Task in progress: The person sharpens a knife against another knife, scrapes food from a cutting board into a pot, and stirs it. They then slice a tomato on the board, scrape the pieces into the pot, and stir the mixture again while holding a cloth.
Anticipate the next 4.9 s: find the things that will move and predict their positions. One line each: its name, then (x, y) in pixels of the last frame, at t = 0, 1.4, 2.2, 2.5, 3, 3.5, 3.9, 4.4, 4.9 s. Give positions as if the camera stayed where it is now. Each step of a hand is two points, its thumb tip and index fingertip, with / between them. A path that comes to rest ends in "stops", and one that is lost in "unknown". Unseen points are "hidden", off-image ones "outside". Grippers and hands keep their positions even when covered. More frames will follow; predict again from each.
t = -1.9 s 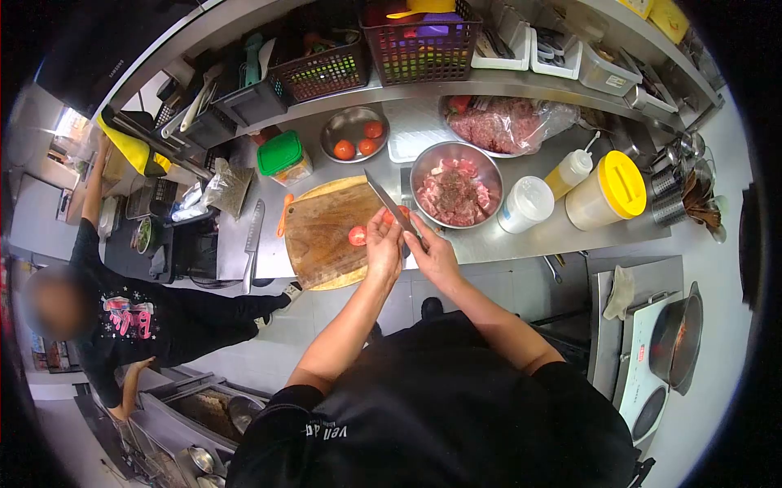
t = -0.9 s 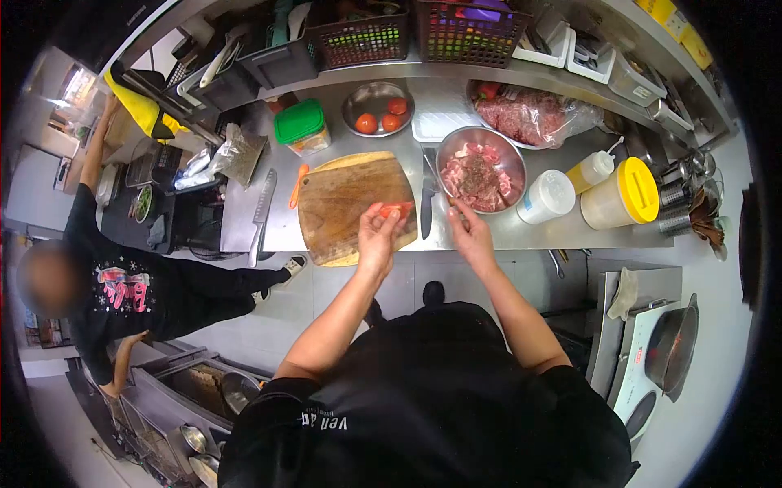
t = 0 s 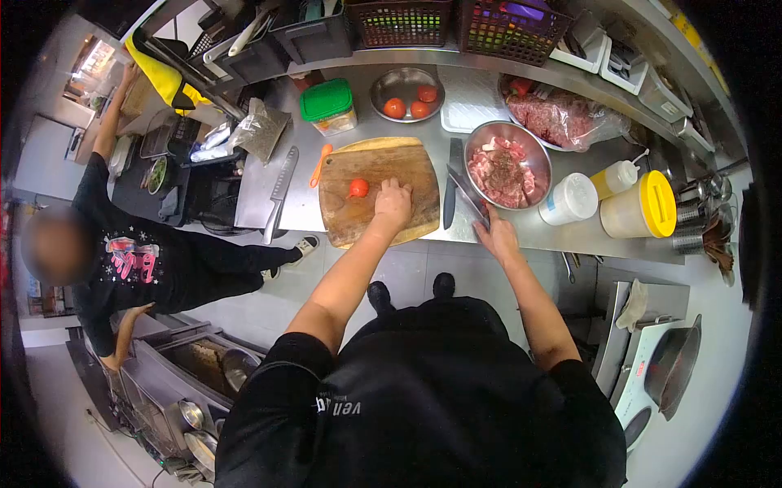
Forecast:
kitchen knife with pointed steel blade: (468, 198) (408, 208) (411, 211) (408, 217) (408, 222) (401, 212) (408, 221) (406, 224) (407, 201)
tomato half: (393, 187) (394, 202) stops
left hand: (414, 201)/(407, 181) (393, 206)/(393, 191) (391, 205)/(386, 189) (392, 209)/(389, 197) (391, 208)/(387, 196) (392, 209)/(388, 197) (390, 209)/(386, 201) (390, 208)/(387, 202) (395, 205)/(385, 195)
right hand: (479, 218)/(487, 200) (418, 223)/(425, 219) (424, 229)/(432, 227) (415, 230)/(423, 225) (421, 239)/(428, 233) (413, 230)/(421, 226) (420, 240)/(430, 235) (418, 242)/(426, 238) (420, 223)/(430, 221)

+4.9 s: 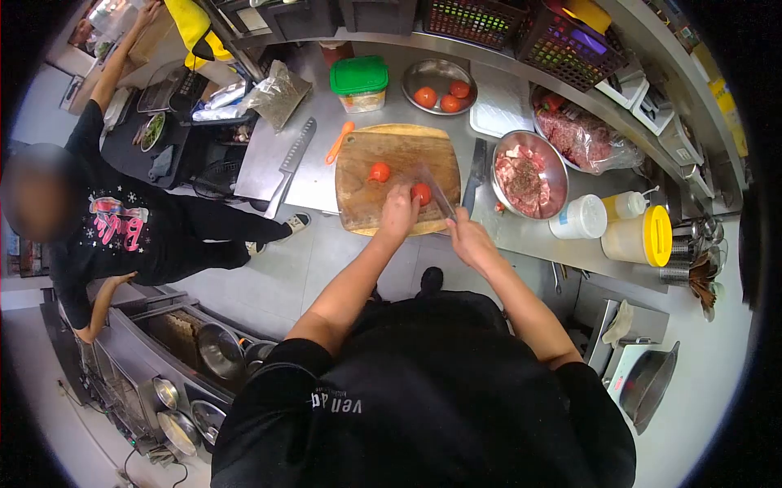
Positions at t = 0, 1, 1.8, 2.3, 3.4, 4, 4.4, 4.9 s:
kitchen knife with pointed steel blade: (439, 195) (435, 191) (430, 208) (426, 209) (422, 205) (415, 196) (422, 209) (419, 206)
tomato half: (380, 172) (380, 172) (380, 172) (380, 172) (400, 189) stops
left hand: (419, 196)/(410, 185) (419, 195)/(415, 174) (414, 195)/(412, 181) (410, 200)/(407, 184) (397, 193)/(399, 178) (396, 192)/(398, 176) (397, 193)/(394, 179) (395, 191)/(392, 177)
right hand: (449, 219)/(458, 218) (448, 214)/(454, 214) (439, 229)/(446, 230) (441, 234)/(447, 233) (434, 228)/(442, 226) (426, 215)/(435, 217) (434, 227)/(443, 227) (434, 226)/(442, 228)

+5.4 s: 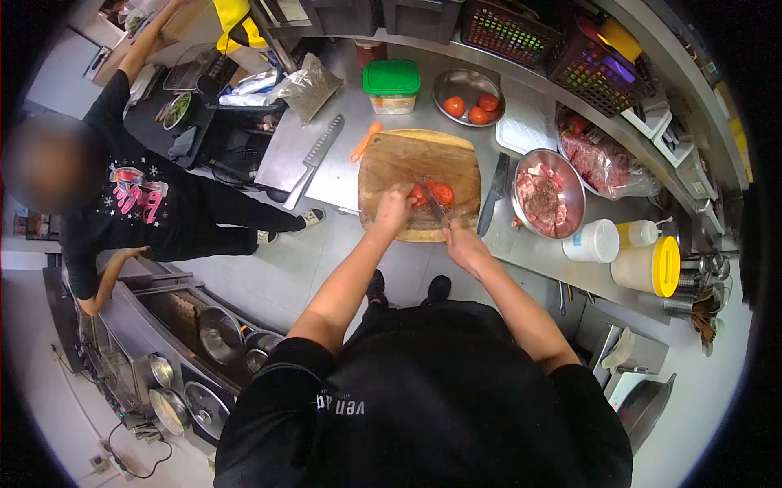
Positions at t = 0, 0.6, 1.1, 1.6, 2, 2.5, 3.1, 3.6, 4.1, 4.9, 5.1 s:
left hand: (415, 197)/(413, 185) (414, 196)/(413, 187) (412, 195)/(411, 187) (412, 196)/(413, 190) (408, 190)/(416, 175) (421, 209)/(417, 186) (422, 205)/(420, 187) (420, 208)/(419, 192) (419, 205)/(418, 196) (417, 204)/(415, 200) (386, 203)/(379, 190)

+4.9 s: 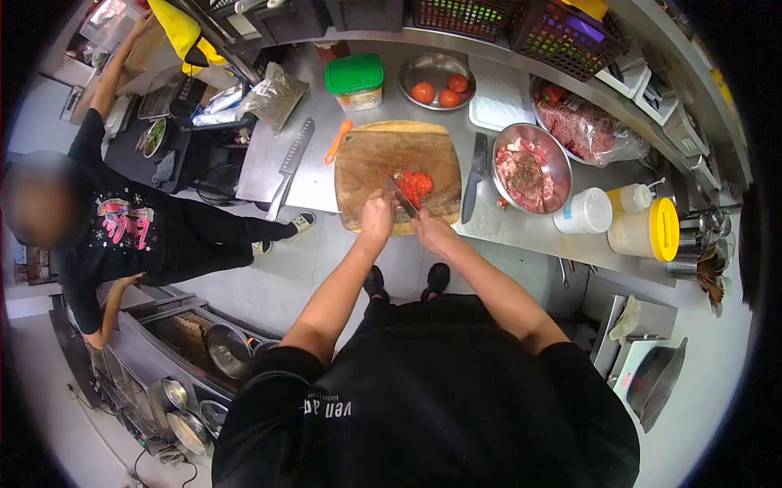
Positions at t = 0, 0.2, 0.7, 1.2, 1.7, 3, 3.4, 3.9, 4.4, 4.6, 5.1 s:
kitchen knife with pointed steel blade: (402, 198) (412, 198) (395, 235) (414, 263) (646, 345) (685, 399) (676, 369) (421, 210) (430, 193) stops
wooden cutting board: (397, 177) (397, 177) (400, 195) (416, 198) (645, 300) (677, 336) (640, 291) (388, 220) (405, 185) stops
tomato half: (420, 183) (420, 183) (426, 196) (452, 211) (660, 330) (670, 392) hidden hidden hidden hidden hidden
tomato half: (401, 198) (399, 194) (408, 208) (427, 220) (654, 329) (667, 396) hidden hidden hidden hidden hidden
left hand: (395, 198)/(393, 194) (362, 201)/(354, 188) (353, 210)/(364, 211) (355, 217)/(369, 212) (657, 302)/(651, 296) (696, 334)/(689, 328) (636, 281)/(630, 275) (336, 237)/(344, 227) (370, 202)/(345, 186) (488, 240)/(479, 209) (633, 349)/(643, 350)
right hand: (415, 218)/(424, 217) (433, 225)/(438, 218) (428, 260)/(425, 240) (440, 314)/(451, 286) (631, 393)/(644, 383) (671, 412)/(668, 413) (674, 371)/(686, 361) (445, 251)/(446, 229) (526, 276)/(531, 259) (640, 351)/(651, 344) (645, 417)/(647, 419)

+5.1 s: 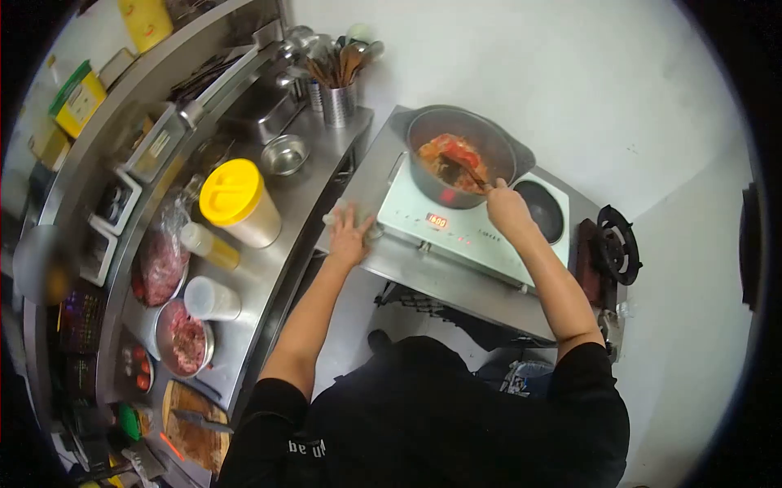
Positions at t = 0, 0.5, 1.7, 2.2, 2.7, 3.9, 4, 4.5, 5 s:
wooden spatula: (467, 172) (481, 147) (468, 166) (486, 138) (464, 165) (486, 152) (471, 158) (489, 163) (470, 148)
beige cloth: (352, 226) (398, 137) (409, 141) stops
left hand: (366, 238)/(373, 220) (394, 149)/(396, 133) (410, 151)/(402, 124) unknown
right hand: (485, 199)/(493, 189) (508, 157)/(508, 160) (494, 173)/(499, 171) (520, 146)/(522, 146) (506, 160)/(510, 158) (501, 147)/(507, 147) (504, 159)/(509, 158) (527, 155)/(532, 158) (498, 150)/(505, 151)

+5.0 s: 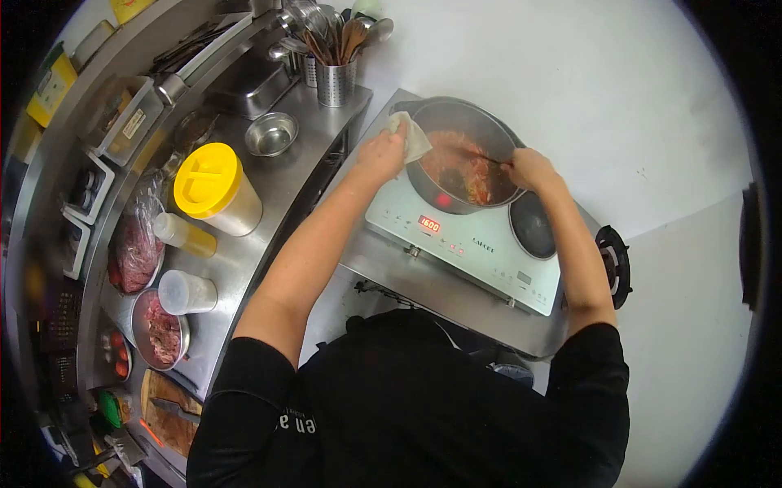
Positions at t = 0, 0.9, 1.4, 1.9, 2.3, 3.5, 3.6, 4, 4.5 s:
wooden spatula: (479, 156) (465, 146) (472, 175) (458, 259) hidden hidden hidden hidden hidden
beige cloth: (409, 137) (408, 138) (383, 145) (331, 231) stops
whole red tomato: (117, 340) (117, 340) (117, 340) (117, 340) (117, 340) (117, 340) (114, 348) (104, 386) (159, 427)
left hand: (403, 149)/(400, 117) (399, 150)/(398, 117) (374, 156)/(370, 129) (291, 275)/(261, 249) (182, 425)/(155, 435) (112, 343)/(110, 342) (113, 331)/(107, 329) (100, 393)/(97, 385) (152, 434)/(153, 424)
right hand: (509, 161)/(516, 162) (493, 153)/(500, 154) (513, 188)/(516, 188) (285, 252)/(296, 245) (200, 422)/(192, 415) (181, 416)/(171, 410) (182, 412)/(170, 409) (190, 411)/(180, 406) (169, 417)/(179, 411)

